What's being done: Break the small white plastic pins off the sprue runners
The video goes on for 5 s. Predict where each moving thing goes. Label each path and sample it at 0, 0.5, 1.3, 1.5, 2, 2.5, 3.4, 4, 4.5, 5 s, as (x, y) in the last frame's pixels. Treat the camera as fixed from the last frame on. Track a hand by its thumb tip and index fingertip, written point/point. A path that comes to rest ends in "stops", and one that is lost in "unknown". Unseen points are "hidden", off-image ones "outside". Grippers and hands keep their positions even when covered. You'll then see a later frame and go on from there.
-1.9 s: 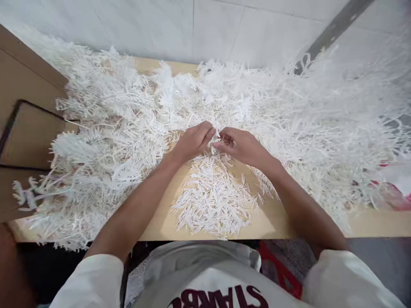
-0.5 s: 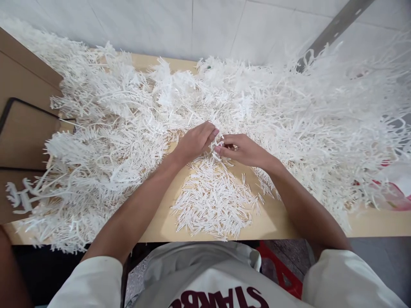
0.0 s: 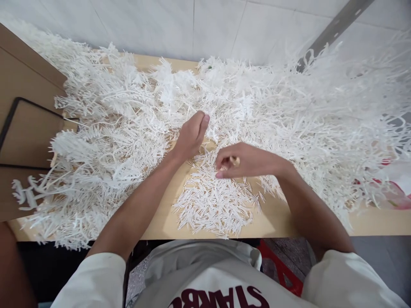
white plastic sprue runner: (209, 131) (214, 142) (198, 123) (207, 129) (218, 131) (217, 130) (216, 134) (217, 131) (217, 133) (215, 138)
left hand: (208, 117)/(203, 128) (213, 123)/(208, 131) (201, 111)/(200, 120) (206, 114)/(205, 126) (211, 124)/(210, 130) (211, 124)/(208, 127) (213, 126)/(210, 130) (211, 124)/(210, 127) (212, 125)/(211, 128) (213, 128)/(211, 133)
right hand: (218, 178)/(221, 174) (214, 159)/(229, 165) (204, 201)/(207, 204) (210, 162)/(214, 157) (219, 135)/(224, 140) (217, 136)/(225, 149) (213, 148)/(229, 155) (216, 140)/(218, 140) (214, 141)/(224, 147) (212, 151)/(225, 156)

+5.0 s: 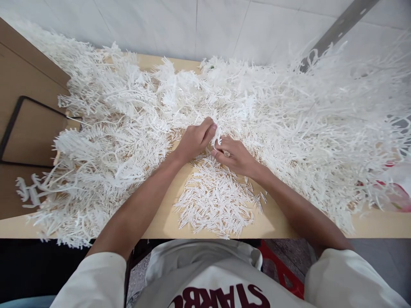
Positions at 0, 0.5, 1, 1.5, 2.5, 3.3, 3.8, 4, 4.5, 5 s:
white plastic sprue runner: (217, 138) (214, 128) (221, 132) (219, 137) (221, 137) (215, 133) (220, 134) (218, 133) (217, 138) (214, 132)
left hand: (215, 127)/(213, 132) (211, 119)/(210, 125) (215, 126)/(213, 129) (216, 127)/(213, 133) (217, 127)/(215, 130) (212, 121)/(210, 127) (216, 128)/(215, 131) (215, 125)/(213, 130) (213, 124)/(208, 133) (209, 118)/(209, 125)
right hand: (214, 150)/(227, 156) (209, 165)/(219, 169) (217, 138)/(232, 146) (223, 150)/(236, 152) (220, 143)/(232, 149) (213, 146)/(226, 152) (217, 140)/(226, 146) (216, 142)/(230, 147) (214, 153)/(225, 159) (213, 142)/(222, 143)

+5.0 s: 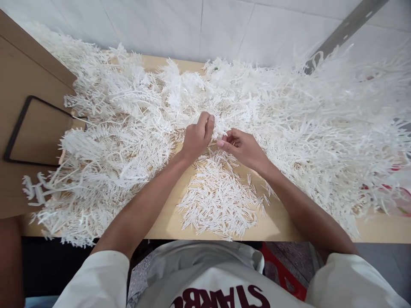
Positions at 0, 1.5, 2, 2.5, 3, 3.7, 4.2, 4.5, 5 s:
white plastic sprue runner: (219, 133) (225, 135) (224, 137) (224, 137) (222, 142) (215, 127) (216, 119) (220, 122) (214, 117)
left hand: (214, 119)/(213, 126) (223, 126)/(220, 132) (223, 127)/(220, 134) (221, 127)/(218, 131) (222, 127)/(218, 132) (215, 120)/(218, 124) (217, 123)/(225, 121) (224, 128)/(224, 128) (218, 122)/(224, 126)
right hand: (217, 143)/(227, 144) (218, 143)/(227, 143) (225, 142)/(227, 145) (219, 150)/(223, 138) (214, 150)/(226, 155) (217, 166)/(211, 163) (256, 119)/(250, 117) (259, 116)/(257, 114) (268, 106)/(268, 101)

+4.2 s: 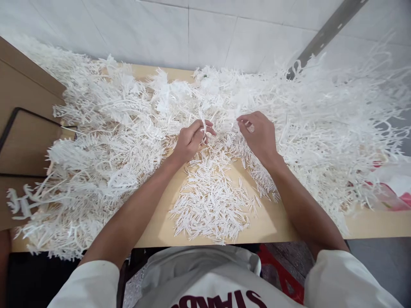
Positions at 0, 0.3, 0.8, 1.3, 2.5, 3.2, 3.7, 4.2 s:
small white plastic sprue piece: hidden hidden (246, 120) (239, 127) (245, 124) (254, 132) (249, 126) (246, 123)
left hand: (205, 128)/(212, 126) (212, 133)/(213, 133) (205, 128)/(212, 131) (214, 143)/(216, 129) (211, 131)/(202, 128) (214, 133)/(211, 112) unknown
right hand: (243, 123)/(238, 121) (245, 120)/(243, 119) (251, 112)/(251, 107) (235, 127)/(230, 125) (246, 125)/(244, 121) (250, 135)/(247, 131) (226, 174)/(221, 177) (245, 123)/(243, 121)

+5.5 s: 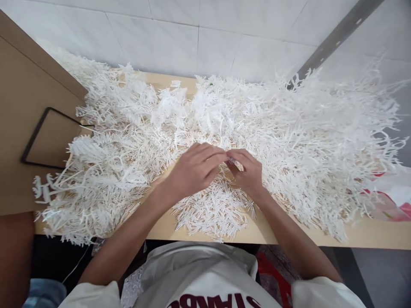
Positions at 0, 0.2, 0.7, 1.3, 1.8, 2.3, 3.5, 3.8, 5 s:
small white plastic sprue piece: (230, 160) (221, 161) (220, 162) (215, 167) (207, 150) (218, 155) (207, 156) (218, 156) (218, 156)
left hand: (214, 159)/(224, 159) (221, 165)/(224, 153) (217, 165)/(219, 162) (211, 158)/(211, 159) (212, 151)/(212, 149) (213, 157)/(216, 155) (211, 154)/(209, 153) (211, 157)/(213, 153) (214, 158)/(215, 155)
right hand: (228, 159)/(223, 155) (226, 164)/(224, 161) (228, 165)/(221, 161) (218, 177)/(215, 183) (238, 153)/(241, 145) (220, 160)/(221, 158) (231, 157)/(231, 154) (218, 163)/(221, 158) (237, 158)/(232, 162)

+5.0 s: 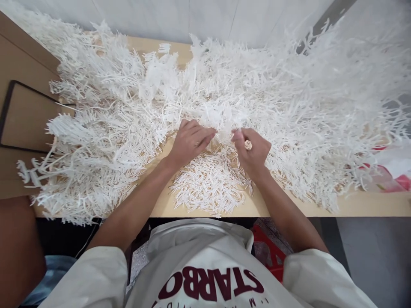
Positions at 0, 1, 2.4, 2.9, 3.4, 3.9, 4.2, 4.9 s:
small white plastic sprue piece: (216, 133) (220, 142) (207, 131) (217, 139) (215, 142) (214, 138) (216, 145) (216, 149)
left hand: (213, 135)/(214, 132) (222, 143)/(219, 146) (206, 134)/(207, 127) (214, 144)/(217, 141) (209, 139)/(213, 142) (211, 137)/(211, 138) (212, 143)/(216, 147) (212, 146)/(215, 149)
right hand: (237, 134)/(232, 139) (223, 145)/(226, 155) (234, 134)/(237, 128) (219, 145)/(217, 132) (216, 150)/(222, 159) (219, 144)/(224, 151) (214, 152)/(219, 155) (211, 155)/(216, 151)

